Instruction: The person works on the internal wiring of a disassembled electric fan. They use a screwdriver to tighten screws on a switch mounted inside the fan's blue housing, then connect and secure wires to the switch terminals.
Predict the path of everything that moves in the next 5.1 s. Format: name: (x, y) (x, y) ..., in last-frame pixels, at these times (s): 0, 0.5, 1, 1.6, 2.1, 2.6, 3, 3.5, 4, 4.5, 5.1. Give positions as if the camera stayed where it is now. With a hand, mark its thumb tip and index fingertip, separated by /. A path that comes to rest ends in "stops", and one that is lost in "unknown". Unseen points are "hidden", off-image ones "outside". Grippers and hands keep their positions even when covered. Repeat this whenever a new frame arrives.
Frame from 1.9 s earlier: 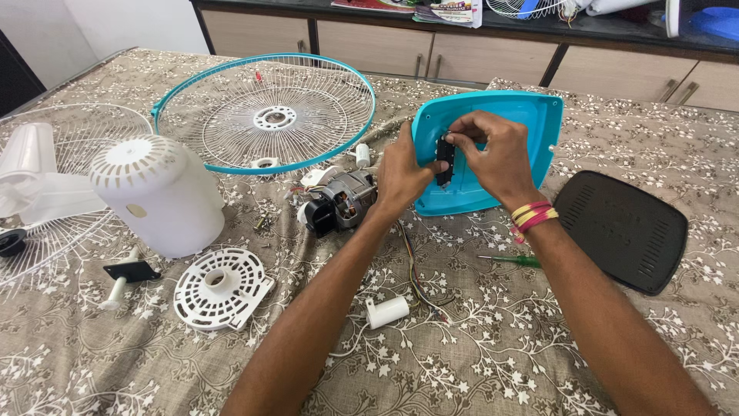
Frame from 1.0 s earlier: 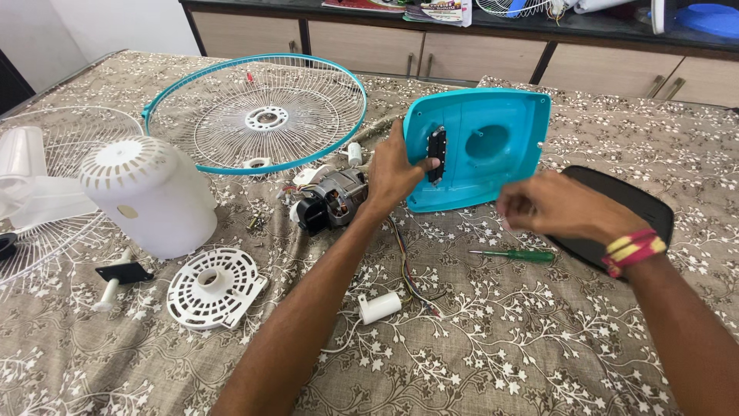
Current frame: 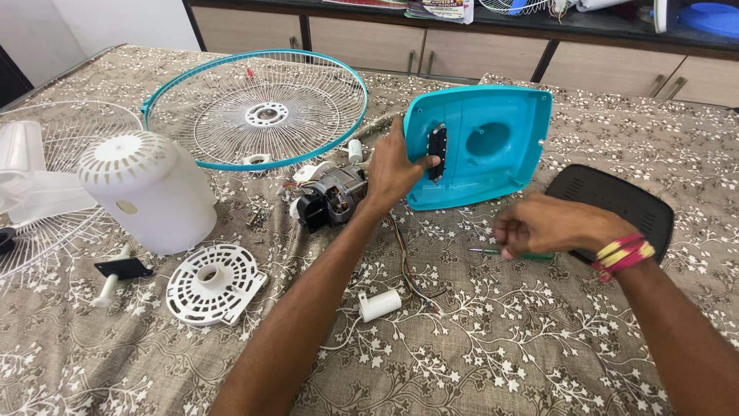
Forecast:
green-handled screwdriver: (514, 253) (490, 149) (506, 128) (505, 128) (503, 130) (504, 129) (504, 130) (501, 136) (488, 133) (491, 134) (483, 131)
black switch block: (436, 153) (439, 152) (454, 150) stops
left hand: (439, 162)/(406, 127) (440, 161)/(411, 113) (455, 162)/(465, 115) (455, 163)/(466, 116) (455, 164)/(468, 118) (455, 164)/(464, 118) (454, 165)/(464, 119) (452, 164)/(466, 120) (451, 168)/(460, 121) stops
right hand: (506, 257)/(512, 248) (525, 161)/(510, 159) (505, 138)/(504, 124) (498, 139)/(500, 123) (497, 139)/(498, 125) (499, 139)/(499, 124) (499, 140)/(499, 124) (490, 142)/(502, 135) (491, 131)/(495, 136) (500, 128)/(500, 154) (489, 135)/(511, 142)

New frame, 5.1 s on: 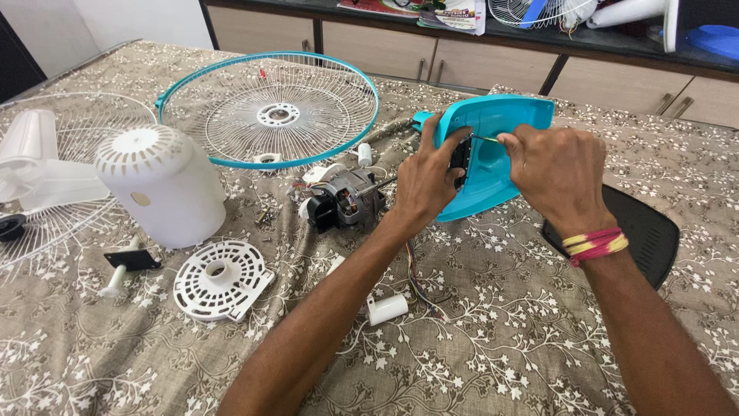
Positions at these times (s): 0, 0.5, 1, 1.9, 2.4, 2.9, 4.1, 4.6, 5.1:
green-handled screwdriver: (497, 141) (496, 138) (508, 143) (509, 144) (490, 141) (492, 142) (511, 143) (510, 146) (503, 148)
right hand: (501, 145)/(522, 153) (500, 137)/(515, 143) (501, 145)/(516, 144) (494, 149)/(519, 136) (491, 144)/(519, 159) (493, 143)/(521, 157) (508, 153)/(517, 139) (504, 152)/(509, 142) (501, 155)/(504, 144)

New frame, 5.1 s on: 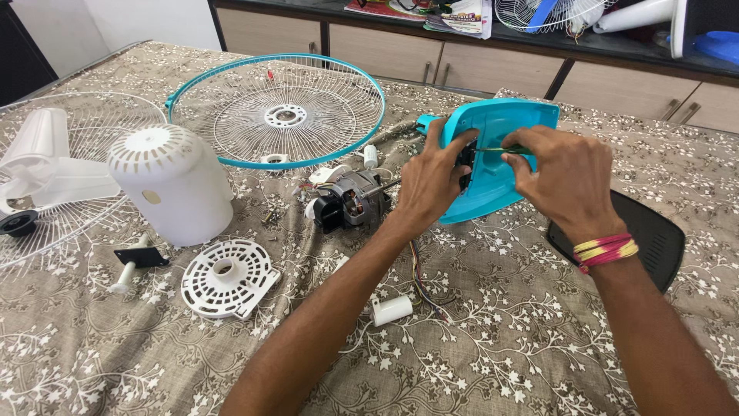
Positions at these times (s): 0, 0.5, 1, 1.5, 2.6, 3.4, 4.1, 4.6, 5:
green-handled screwdriver: (508, 150) (516, 143) (512, 144) (496, 146) (510, 226) hidden hidden (536, 248) (536, 248)
black switch block: (465, 162) (466, 161) (466, 162) (463, 159) (457, 159) (450, 158) (450, 161) stops
small metal screw: hidden hidden hidden hidden hidden hidden (466, 198) (457, 195) (450, 193)
left hand: (467, 172)/(475, 132) (467, 171)/(476, 132) (468, 172)/(475, 133) (465, 173)/(472, 134) (450, 192)/(466, 113) (452, 185)/(430, 151) (447, 194)/(433, 161) stops
right hand: (506, 158)/(509, 147) (513, 149)/(519, 138) (508, 150)/(514, 142) (500, 148)/(513, 158) (518, 227)/(513, 224) (514, 299)/(508, 278) (471, 198)/(467, 194) (464, 197)/(462, 192) (458, 198)/(456, 192)

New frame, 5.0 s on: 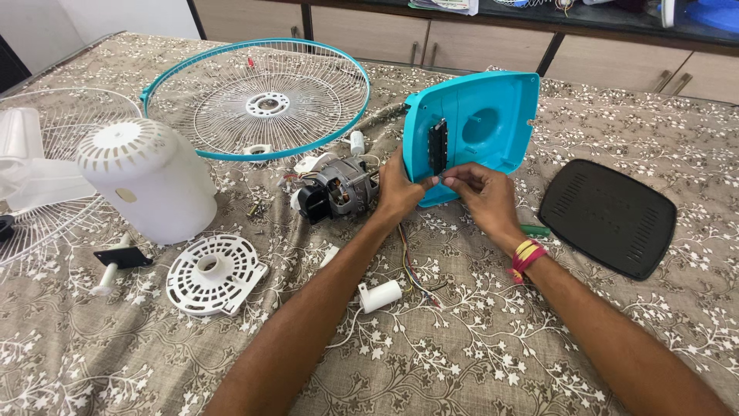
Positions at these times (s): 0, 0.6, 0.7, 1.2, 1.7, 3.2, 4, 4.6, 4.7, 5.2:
left hand: (438, 181)/(419, 150) (435, 182)/(425, 150) (435, 184)/(423, 149) (435, 183)/(422, 147) (440, 181)/(442, 120) (439, 178)/(448, 129) stops

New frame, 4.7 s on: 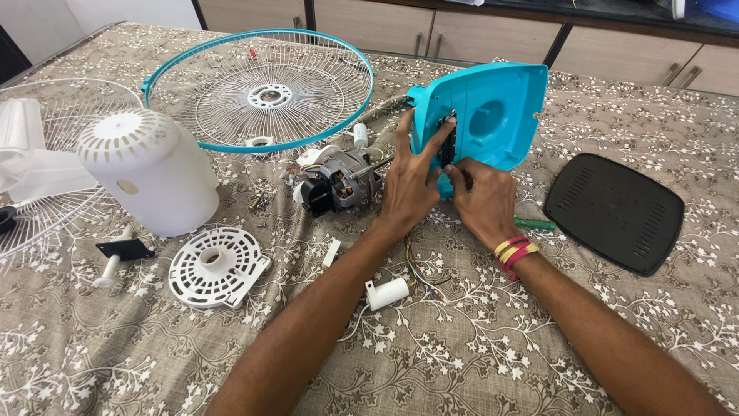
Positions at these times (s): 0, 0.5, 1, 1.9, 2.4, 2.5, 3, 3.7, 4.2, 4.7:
green-handled screwdriver: (529, 223) (529, 223) (529, 223) (529, 223) (529, 223) (529, 223) (529, 223) (516, 217) (508, 213) (496, 175)
left hand: (437, 170)/(452, 119) (430, 176)/(452, 120) (432, 178)/(452, 120) (431, 183)/(451, 121) (430, 182)/(450, 122) (429, 182)/(451, 121) (430, 182)/(452, 121) (440, 178)/(453, 122) (445, 178)/(451, 124) (450, 180)/(452, 124)
right hand: (448, 168)/(454, 175) (445, 174)/(457, 178) (446, 169)/(457, 180) (442, 177)/(460, 171) (445, 177)/(459, 171) (448, 176)/(460, 174) (447, 176)/(463, 171) (482, 197)/(479, 195) (510, 221)/(520, 219) (501, 184)/(500, 174)

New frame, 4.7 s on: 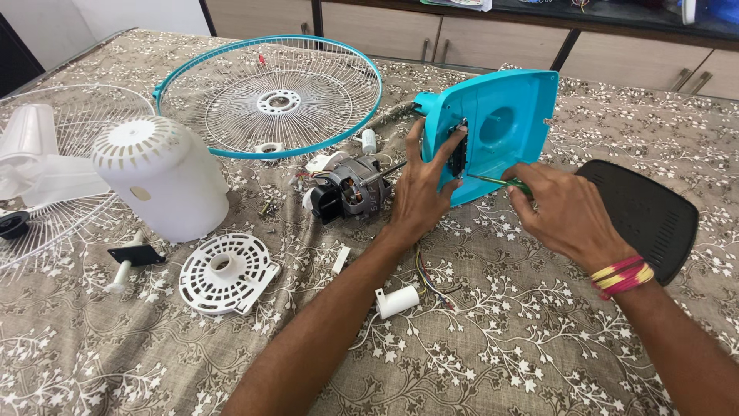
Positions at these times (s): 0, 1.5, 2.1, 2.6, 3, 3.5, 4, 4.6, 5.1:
green-handled screwdriver: (508, 183) (498, 188) (496, 190) (497, 191) (489, 189) (492, 193) (492, 192) (492, 193) (479, 189)
right hand: (513, 191)/(511, 180) (500, 192)/(501, 189) (497, 197)/(504, 185) (490, 197)/(502, 186) (489, 192)/(503, 192) (489, 197)/(501, 194) (491, 199)/(502, 186) (491, 198)/(501, 189) (484, 189)/(492, 199)

